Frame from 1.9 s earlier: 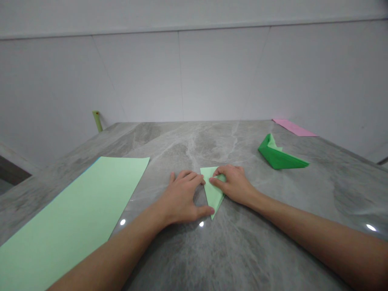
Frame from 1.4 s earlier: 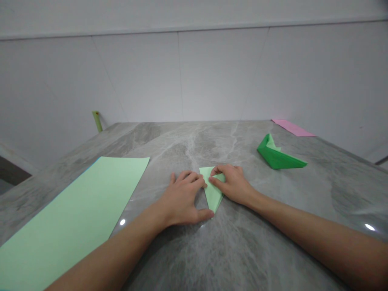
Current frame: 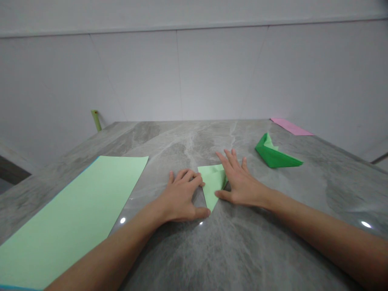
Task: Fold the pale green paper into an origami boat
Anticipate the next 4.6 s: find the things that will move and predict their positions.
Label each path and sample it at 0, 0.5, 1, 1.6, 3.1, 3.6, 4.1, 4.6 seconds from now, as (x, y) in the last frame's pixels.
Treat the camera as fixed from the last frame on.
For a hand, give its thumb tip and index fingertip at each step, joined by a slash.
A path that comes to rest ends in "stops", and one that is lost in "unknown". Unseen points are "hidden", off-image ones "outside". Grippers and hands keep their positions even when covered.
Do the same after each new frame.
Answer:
left hand: (210, 215)/(206, 187) (217, 209)/(210, 179) (217, 211)/(209, 179) (217, 213)/(209, 179) (203, 201)/(217, 194) stops
right hand: (217, 192)/(216, 153) (217, 192)/(215, 154) (220, 187)/(220, 151) (228, 171)/(233, 143) (221, 167)/(225, 147) (220, 168)/(224, 147) (220, 170)/(223, 148) (218, 174)/(221, 150)

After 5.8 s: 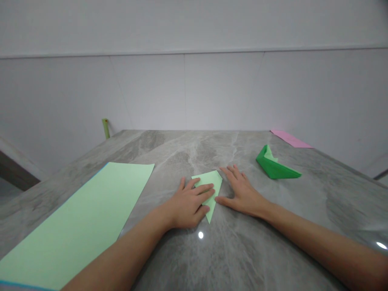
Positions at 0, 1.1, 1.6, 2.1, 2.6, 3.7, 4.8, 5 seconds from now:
folded pale green paper: (209, 191) (204, 186) (203, 187) (200, 187) (200, 185) stops
left hand: (208, 210)/(217, 193) (206, 202)/(210, 186) (204, 199)/(207, 183) (195, 194)/(201, 181) (191, 190)/(194, 181) (190, 207)/(198, 197) (189, 206)/(205, 191) (199, 206)/(200, 188)
right hand: (216, 198)/(220, 169) (212, 192)/(208, 176) (214, 197)/(206, 190) (207, 222)/(195, 216) (205, 222)/(192, 211) (204, 221)/(194, 203) (217, 187)/(218, 177) (217, 184)/(218, 181)

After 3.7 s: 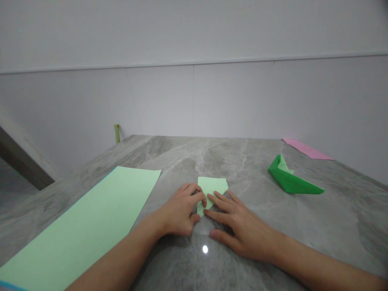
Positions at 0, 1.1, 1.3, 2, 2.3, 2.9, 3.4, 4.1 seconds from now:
folded pale green paper: (210, 192) (210, 193) (210, 192) (207, 188) (204, 178) (229, 198) (216, 208) (212, 210)
left hand: (197, 219)/(206, 209) (196, 217)/(213, 202) (207, 219)/(208, 198) (195, 191)/(202, 184) (187, 180)/(191, 175) (202, 189)/(201, 193) (202, 187)/(203, 185) (202, 191)/(204, 189)
right hand: (213, 236)/(202, 214) (227, 199)/(227, 188) (227, 196)/(227, 191) (222, 203)/(214, 191) (221, 210)/(208, 202) (238, 175)/(216, 190) (227, 187)/(222, 186) (229, 185)/(226, 188)

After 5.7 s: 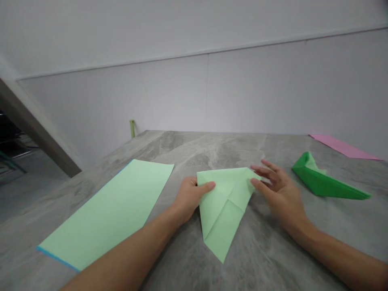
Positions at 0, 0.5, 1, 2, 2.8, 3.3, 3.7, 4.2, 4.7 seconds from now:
folded pale green paper: (224, 204) (227, 244) (232, 257) (233, 257) (235, 251) (235, 236) (235, 237) (222, 216) (220, 214)
left hand: (217, 186)/(217, 189) (231, 216)/(225, 219) (234, 228)/(228, 228) (236, 230)/(228, 231) (234, 235)/(227, 228) (226, 222)/(235, 197) (227, 224)/(235, 216) (220, 208)/(226, 202) (220, 209)/(226, 205)
right hand: (249, 178)/(252, 164) (230, 205)/(234, 218) (228, 212)/(227, 214) (228, 210)/(230, 218) (229, 202)/(232, 210) (231, 198)/(228, 188) (231, 199)/(228, 192) (230, 206)/(224, 201) (229, 211)/(224, 205)

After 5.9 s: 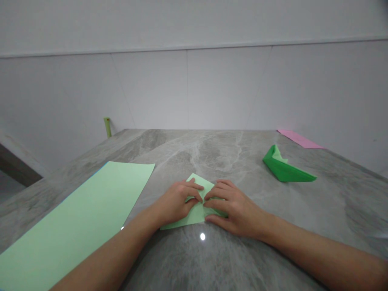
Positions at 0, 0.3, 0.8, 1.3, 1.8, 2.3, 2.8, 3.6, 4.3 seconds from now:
folded pale green paper: (201, 205) (201, 208) (203, 208) (203, 207) (203, 207) (203, 206) (204, 209) (205, 213) (204, 224)
left hand: (199, 200)/(205, 206) (200, 207)/(205, 210) (200, 205)/(201, 209) (199, 205)/(201, 210) (199, 205)/(201, 210) (199, 205)/(201, 210) (201, 208)/(203, 213) (202, 210)/(202, 215) (196, 197)/(202, 193)
right hand: (207, 220)/(203, 210) (210, 211)/(203, 208) (210, 205)/(206, 206) (222, 210)/(205, 198) (218, 205)/(206, 198) (219, 204)/(208, 199) (216, 209)/(207, 210) (213, 211)/(204, 210) (219, 221)/(209, 225)

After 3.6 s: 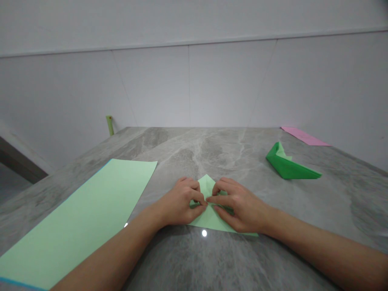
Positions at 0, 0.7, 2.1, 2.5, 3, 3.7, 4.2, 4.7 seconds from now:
folded pale green paper: (208, 209) (207, 220) stops
left hand: (205, 207)/(205, 211) (198, 194)/(205, 190) (204, 200)/(207, 203) (204, 194)/(211, 180) (204, 201)/(210, 200) (211, 206)/(211, 206) (210, 206)/(212, 205) (206, 198)/(209, 206)
right hand: (216, 208)/(207, 206) (222, 218)/(212, 222) (223, 212)/(209, 216) (223, 212)/(209, 216) (223, 213)/(211, 218) (222, 212)/(212, 218) (220, 217)/(210, 215) (220, 221)/(204, 207)

